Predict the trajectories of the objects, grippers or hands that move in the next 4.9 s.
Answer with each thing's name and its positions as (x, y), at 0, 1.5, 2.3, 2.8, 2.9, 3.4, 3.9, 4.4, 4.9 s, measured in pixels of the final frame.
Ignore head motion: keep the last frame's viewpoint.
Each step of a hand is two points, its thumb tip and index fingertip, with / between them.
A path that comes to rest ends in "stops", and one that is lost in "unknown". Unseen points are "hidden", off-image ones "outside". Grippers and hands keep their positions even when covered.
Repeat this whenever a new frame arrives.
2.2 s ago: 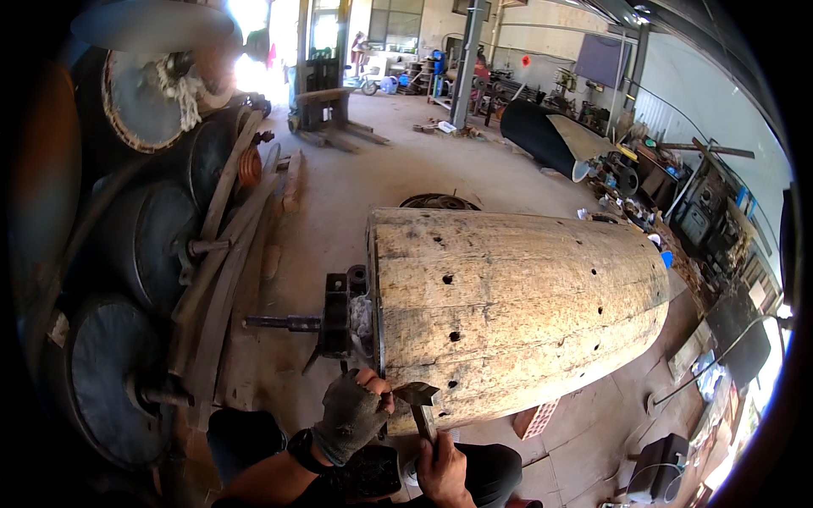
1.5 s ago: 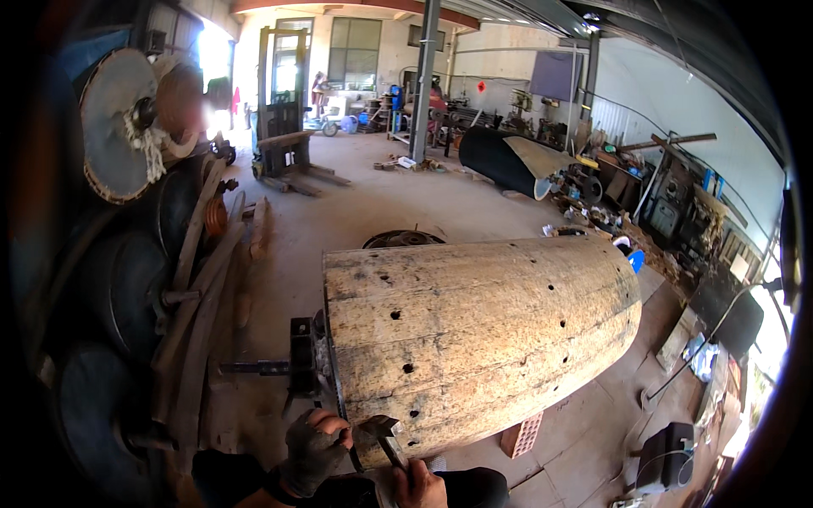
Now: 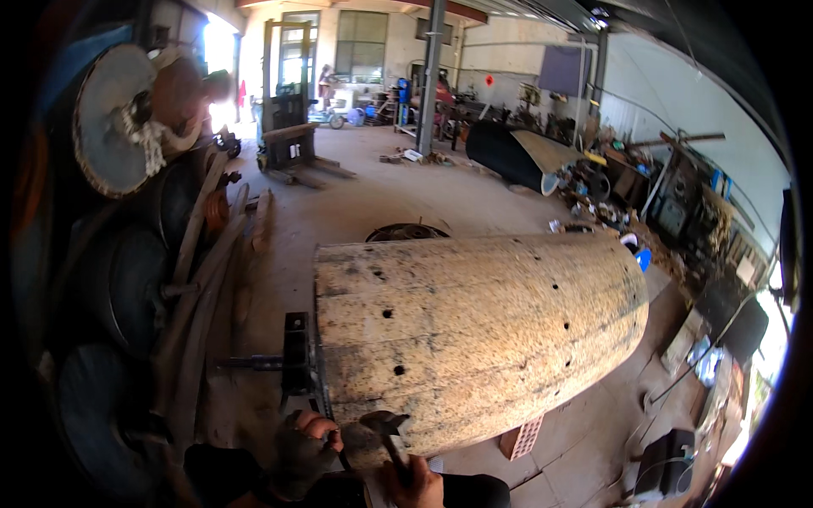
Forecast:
metal-headed hammer: (393, 444) (432, 375) (421, 371) (426, 374) (420, 369) (406, 377) (401, 381) (410, 386) (416, 390)
left hand: (339, 437)/(335, 430) (383, 439)/(381, 433) (384, 431)/(381, 425) (385, 431)/(382, 424) (378, 427)/(375, 420) (376, 428)/(374, 421) (379, 429)/(376, 422) (379, 431)/(376, 425) (380, 437)/(376, 430)
right hand: (390, 466)/(404, 471) (404, 398)/(420, 410) (392, 396)/(411, 409) (394, 395)/(414, 403) (392, 393)/(410, 405) (400, 400)/(395, 414) (396, 403)/(390, 416) (402, 406)/(398, 418) (406, 412)/(402, 423)

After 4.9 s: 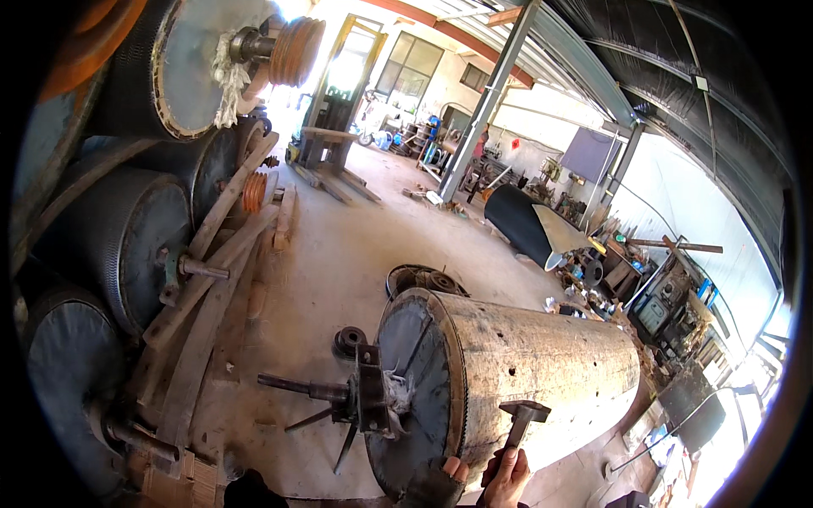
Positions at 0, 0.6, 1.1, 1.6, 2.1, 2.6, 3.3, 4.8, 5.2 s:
metal-headed hammer: (517, 432) (509, 431) (508, 435) (487, 488) (485, 492) (494, 500) (471, 486) (473, 482) (489, 489)
left hand: (455, 473)/(453, 467) (451, 474)/(450, 467) (458, 477)/(458, 467) (451, 480)/(456, 470) (451, 475)/(455, 468) (449, 483)/(435, 461) (439, 481)/(432, 450) (447, 481)/(438, 451) (448, 480)/(440, 451)
right hand: (509, 449)/(497, 459) (498, 449)/(490, 463) (501, 455)/(495, 467) (483, 505)/(484, 500) outside/(484, 500) outside/(482, 505) (471, 507)/(474, 501) (471, 503)/(476, 499) (484, 506)/(485, 506)

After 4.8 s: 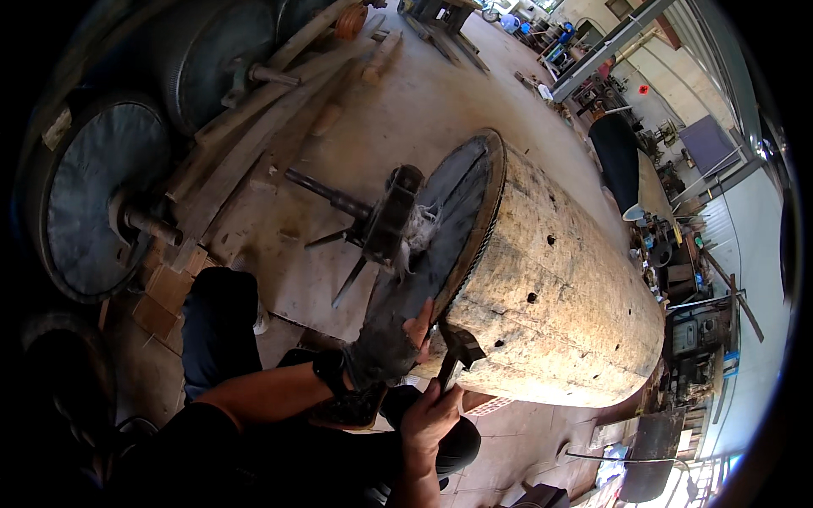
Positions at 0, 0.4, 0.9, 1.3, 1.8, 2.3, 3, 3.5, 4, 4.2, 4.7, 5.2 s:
metal-headed hammer: (452, 363) (461, 380) (472, 387) (468, 368) (453, 381) (430, 378) (427, 387) (428, 394) (431, 389) (431, 388) (435, 388) (438, 385)
left hand: (426, 343)/(433, 297) (428, 342)/(435, 298) (427, 344)/(434, 299) (428, 339)/(438, 294) (342, 407)/(340, 390) (331, 413)/(328, 402) (358, 368)/(361, 364) (408, 350)/(429, 331) (409, 357)/(451, 331) (419, 358)/(457, 329) (421, 359)/(453, 328) (408, 364)/(411, 321)
right hand: (436, 387)/(443, 386) (445, 397)/(447, 398) (449, 395)/(450, 397) (447, 385)/(450, 387) (436, 397)/(425, 403) (415, 397)/(401, 405) (407, 406)/(404, 410) (405, 411)/(415, 409) (407, 407)/(416, 406) (416, 410)/(421, 405) (420, 413)/(431, 404) (424, 409)/(429, 406)

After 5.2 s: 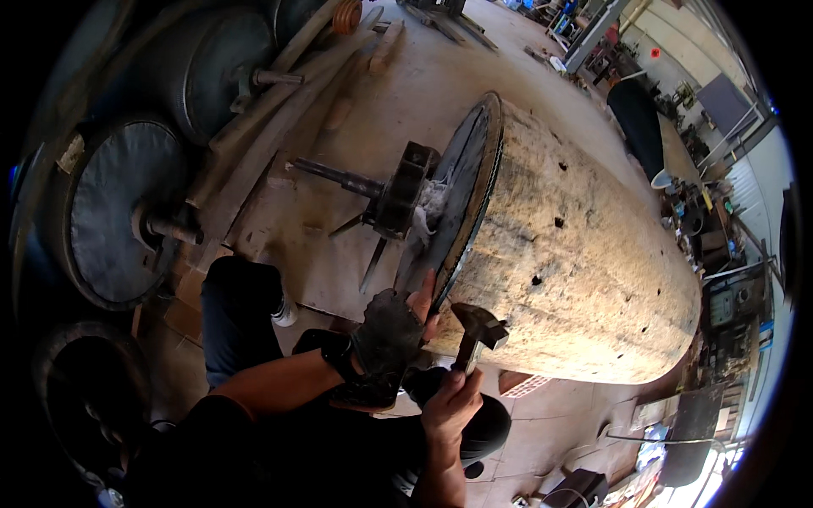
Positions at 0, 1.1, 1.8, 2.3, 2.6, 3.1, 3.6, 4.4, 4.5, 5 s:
metal-headed hammer: (469, 347) (470, 344) (492, 340) (481, 344) (476, 343) (510, 385) (490, 365) (480, 369) (479, 369) (472, 371)
large wooden roller drum: (551, 251) (551, 251) (551, 251) (551, 251) (551, 251) (551, 251) (557, 273) (551, 272) (550, 272) (555, 276)
left hand: (434, 322)/(431, 268) (439, 319)/(438, 269) (441, 325)/(438, 273) (443, 322)/(437, 271) (441, 325)/(438, 275) (444, 321)/(437, 273) (443, 317)/(434, 261) (417, 335)/(422, 292) stops
right hand: (454, 374)/(461, 371) (457, 372)/(454, 373) (475, 366)/(451, 372) (462, 372)/(466, 377) (469, 386)/(469, 386) (471, 386)/(465, 385) (471, 389)/(471, 396) (411, 379)/(414, 376) (414, 379)/(417, 377) (468, 400)/(460, 407)

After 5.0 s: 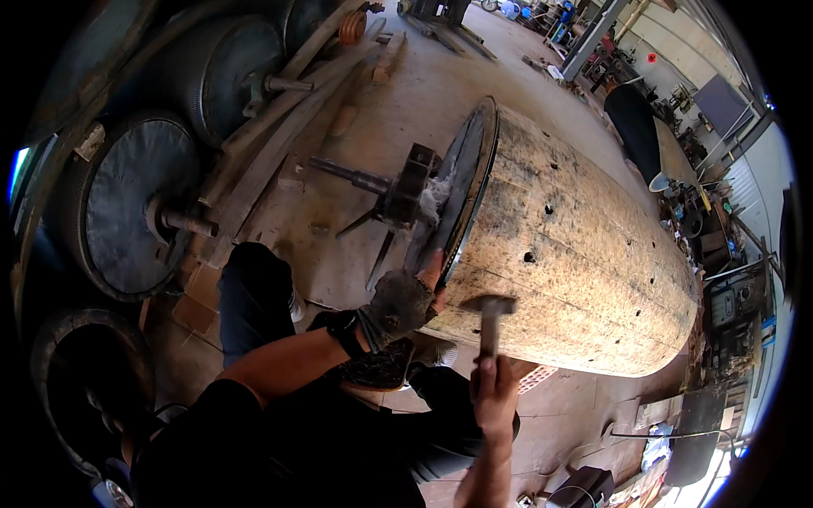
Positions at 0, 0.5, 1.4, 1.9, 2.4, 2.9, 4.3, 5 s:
metal-headed hammer: (489, 330) (473, 304) (469, 318) (469, 321) (477, 322) (487, 331) (490, 327) (523, 351)
left hand: (438, 293)/(438, 244) (370, 372)/(372, 359) (381, 379)/(381, 359) (443, 275)/(465, 236) (457, 275)/(489, 228) (461, 281)/(476, 221) (446, 294)/(443, 242) (452, 290)/(447, 238)
right hand: (487, 358)/(479, 370) (467, 329)/(445, 343) (458, 342)/(446, 357) (455, 346)/(448, 354) (462, 345)/(466, 341) (468, 346)/(478, 340) (472, 346)/(470, 350) (483, 348)/(484, 349)

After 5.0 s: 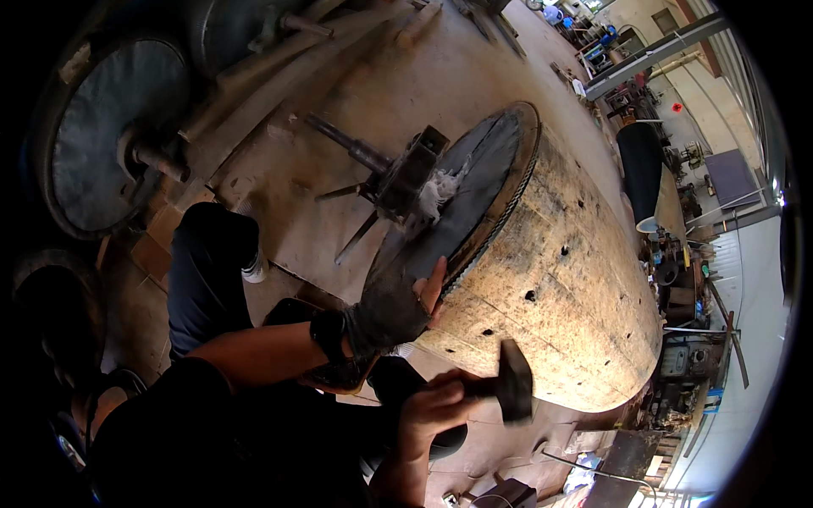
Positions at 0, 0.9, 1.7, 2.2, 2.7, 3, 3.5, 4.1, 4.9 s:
metal-headed hammer: (493, 386) (489, 375) (477, 336) (456, 341) (451, 348) (446, 350) (444, 349) (444, 354) (438, 358)
large wooden roller drum: (532, 268) (532, 268) (535, 266) (544, 287) (549, 299) stops
left hand: (435, 307)/(447, 256) (442, 305)/(449, 257) (447, 303)/(452, 251) (414, 325)/(422, 275) (319, 370)/(323, 360) (310, 369)/(313, 360) (348, 366)/(353, 354) (419, 302)/(437, 303) (425, 318)/(483, 280)
right hand: (454, 375)/(453, 373) (453, 382)/(447, 383) (452, 356)/(451, 361) (436, 360)/(415, 364) (431, 367)/(415, 370) (425, 370)/(412, 375) (418, 370)/(409, 374) (415, 370)/(421, 371) (420, 378)/(425, 373)

